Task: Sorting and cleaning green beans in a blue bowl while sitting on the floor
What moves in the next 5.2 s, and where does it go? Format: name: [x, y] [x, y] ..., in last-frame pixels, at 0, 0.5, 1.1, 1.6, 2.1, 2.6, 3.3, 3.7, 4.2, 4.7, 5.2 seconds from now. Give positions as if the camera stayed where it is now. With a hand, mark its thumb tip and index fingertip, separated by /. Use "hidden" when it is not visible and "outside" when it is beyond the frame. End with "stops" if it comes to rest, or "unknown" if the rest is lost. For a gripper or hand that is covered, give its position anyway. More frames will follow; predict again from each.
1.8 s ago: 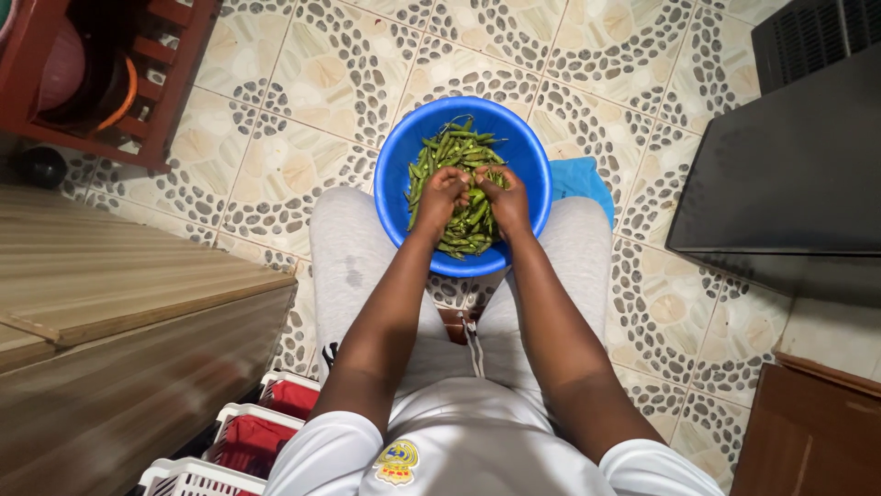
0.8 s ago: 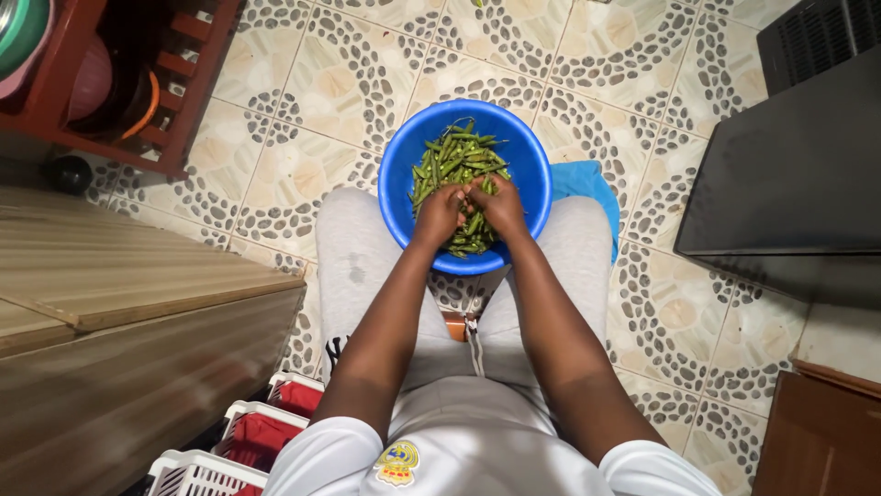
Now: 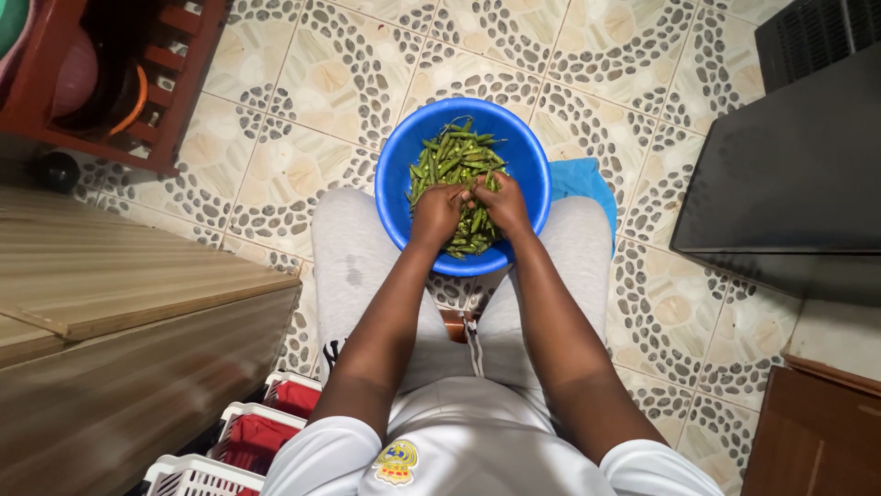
left hand: [468, 190]/[469, 185] [467, 191]/[472, 196] [451, 173]/[446, 169] [448, 178]/[454, 178] [445, 217]/[443, 220] [456, 192]/[459, 182] [469, 192]/[466, 188] [472, 191]/[470, 187] [461, 180]/[460, 182] [464, 202]/[471, 182] [445, 205]/[430, 206]
right hand: [477, 188]/[479, 182] [481, 183]/[480, 183] [467, 185]/[474, 183] [458, 194]/[463, 187] [482, 184]/[483, 172] [469, 190]/[469, 181] [475, 188]/[481, 182] [483, 184]/[485, 180] [476, 182]/[477, 179] [470, 194]/[472, 178] [475, 182]/[488, 175]

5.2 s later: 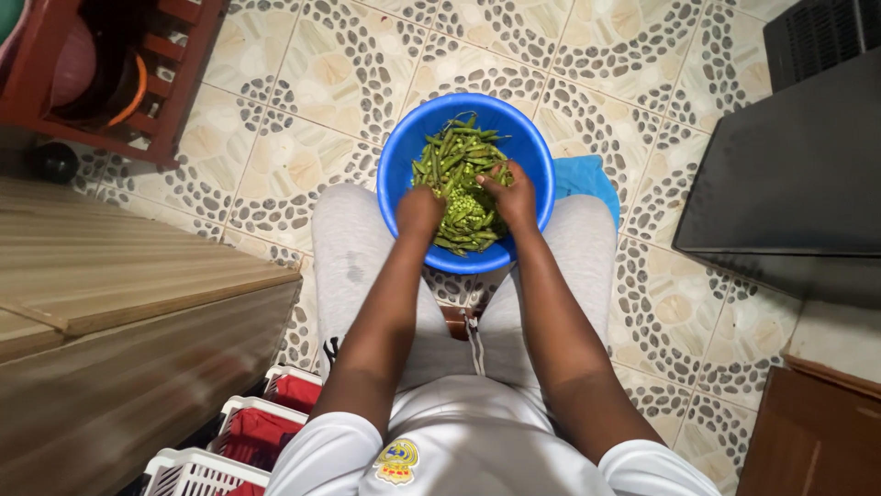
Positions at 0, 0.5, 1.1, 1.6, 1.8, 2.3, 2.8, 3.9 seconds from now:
left hand: [446, 201]/[431, 202] [458, 196]/[460, 204] [471, 193]/[470, 187] [471, 191]/[473, 196] [472, 185]/[478, 195] [471, 184]/[469, 194] [465, 169]/[467, 173] [467, 183]/[465, 149]

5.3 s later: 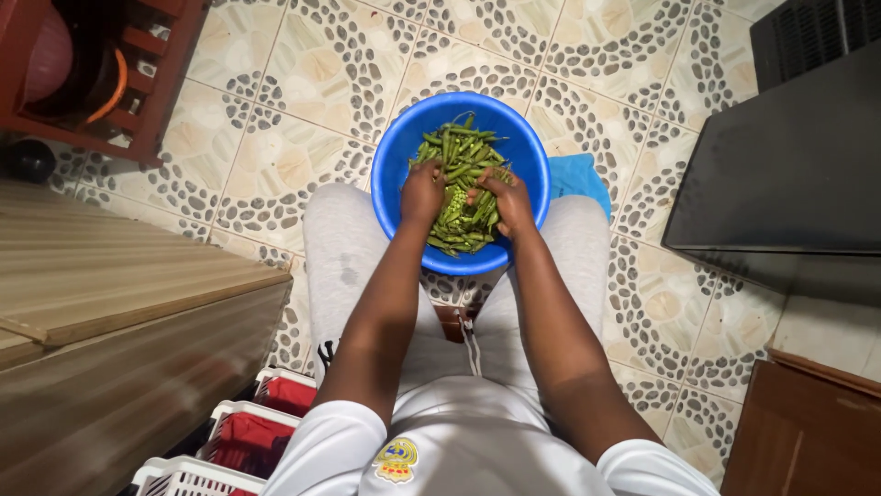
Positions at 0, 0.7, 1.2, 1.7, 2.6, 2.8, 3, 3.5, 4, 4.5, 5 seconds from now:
handful of empty green pods: [501, 179] [485, 184] [487, 179] [486, 180] [494, 184] [493, 189] [484, 192] [485, 189] [493, 184] [485, 183] [611, 144]
left hand: [442, 174]/[438, 162] [466, 186]/[468, 177] [466, 188]/[467, 181] [451, 176]/[459, 181] [474, 195]/[469, 199] [467, 195]/[462, 201] [452, 190]/[452, 200] [453, 182]/[448, 180] [457, 185]/[453, 176] [462, 191]/[464, 176] [371, 202]/[376, 190]
right hand: [478, 177]/[483, 174] [460, 182]/[481, 169] [475, 179]/[478, 181] [476, 179]/[475, 185] [471, 181]/[478, 177] [472, 179]/[477, 177] [463, 188]/[471, 183] [468, 182]/[472, 183] [475, 175]/[481, 172] [463, 172]/[471, 166] [613, 118]/[612, 120]

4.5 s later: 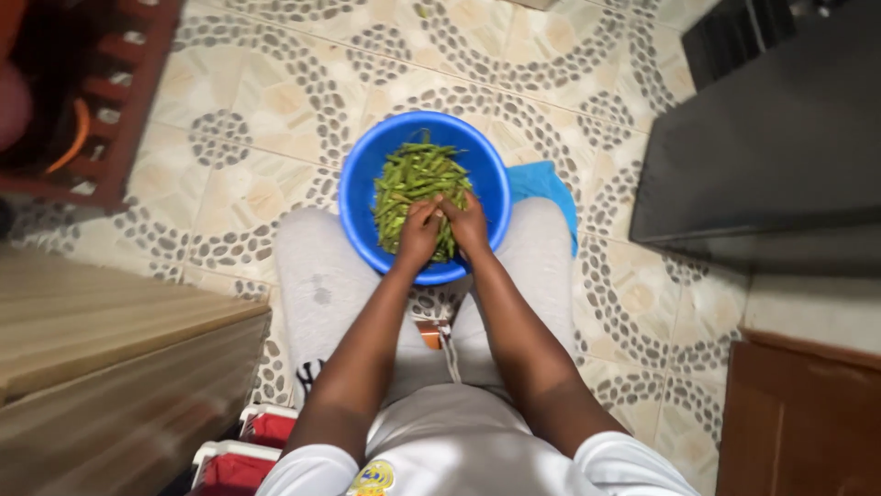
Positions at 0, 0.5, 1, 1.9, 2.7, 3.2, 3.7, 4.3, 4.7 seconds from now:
handful of empty green pods: [460, 201] [571, 162] [615, 177] hidden hidden hidden hidden hidden hidden
left hand: [439, 210]/[440, 196] [352, 222]/[356, 212] [353, 264]/[359, 257] [416, 244]/[420, 238] [452, 218]/[447, 210] [432, 237]/[433, 226] [439, 230]/[439, 221] [418, 197]/[422, 204] [431, 203]/[436, 202]
right hand: [439, 192]/[446, 186] [570, 138]/[570, 140] [593, 184]/[611, 173] [538, 223]/[538, 232] [482, 227]/[483, 213] [433, 233]/[440, 228] [444, 218]/[446, 220] [437, 202]/[441, 207] [438, 193]/[438, 196]

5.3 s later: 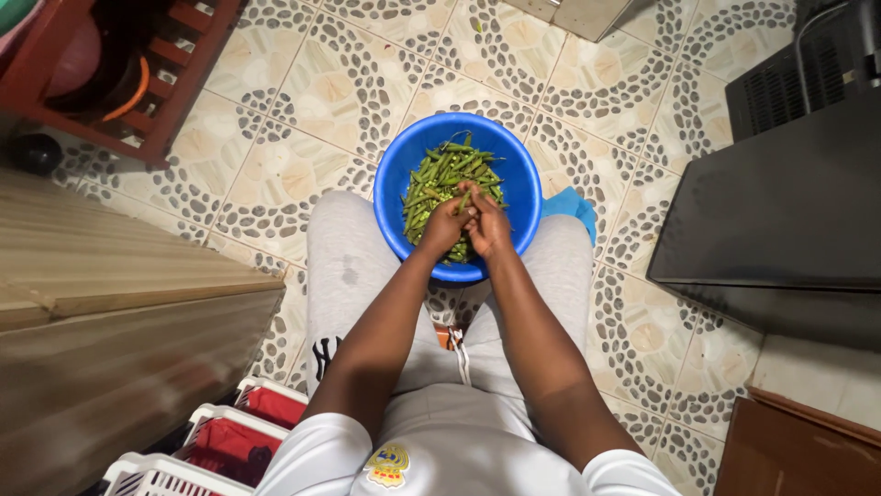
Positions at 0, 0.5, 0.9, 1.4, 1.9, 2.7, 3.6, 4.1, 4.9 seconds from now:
small bunch of split green pods: [465, 201] [508, 194] [481, 199] [480, 200] [483, 198] [486, 194] [479, 199] [469, 206] [479, 200]
left hand: [473, 209]/[477, 201] [420, 206]/[419, 196] [456, 197]/[454, 190] [458, 199]/[461, 191] [465, 206]/[460, 201] [464, 204]/[462, 198] [449, 186]/[446, 181] [461, 197]/[459, 193] [461, 192]/[455, 189]
right hand: [476, 184]/[473, 180] [515, 183]/[512, 174] [461, 193]/[464, 184] [464, 196]/[468, 193] [475, 195]/[471, 205] [468, 184]/[473, 186] [457, 197]/[458, 191] [447, 212]/[457, 208] [469, 199]/[467, 214]

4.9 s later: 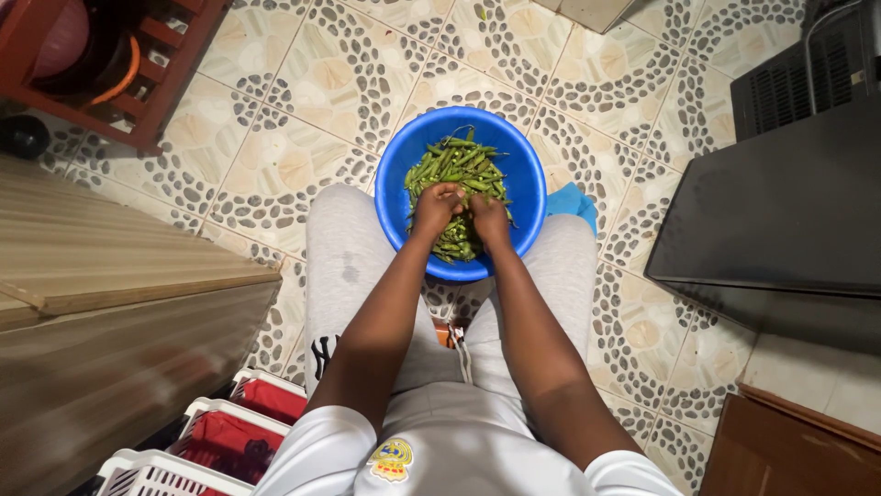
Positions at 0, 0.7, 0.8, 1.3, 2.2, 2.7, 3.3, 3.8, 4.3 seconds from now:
small bunch of split green pods: [482, 198] [490, 193] [492, 193] [493, 193] [477, 196] [486, 193] [508, 185] [492, 190] [492, 195]
left hand: [463, 190]/[457, 186] [461, 192]/[460, 181] [470, 198]/[465, 187] [466, 190]/[466, 185] [463, 197]/[458, 188] [471, 200]/[469, 191] [446, 170]/[446, 162] [445, 183]/[447, 178] [468, 199]/[468, 194]
right hand: [472, 197]/[469, 212] [468, 190]/[470, 192] [471, 188]/[473, 192] [474, 186]/[476, 195] [467, 197]/[472, 198] [474, 185]/[472, 180] [504, 183]/[499, 175] [475, 188]/[475, 177] [468, 193]/[472, 189]

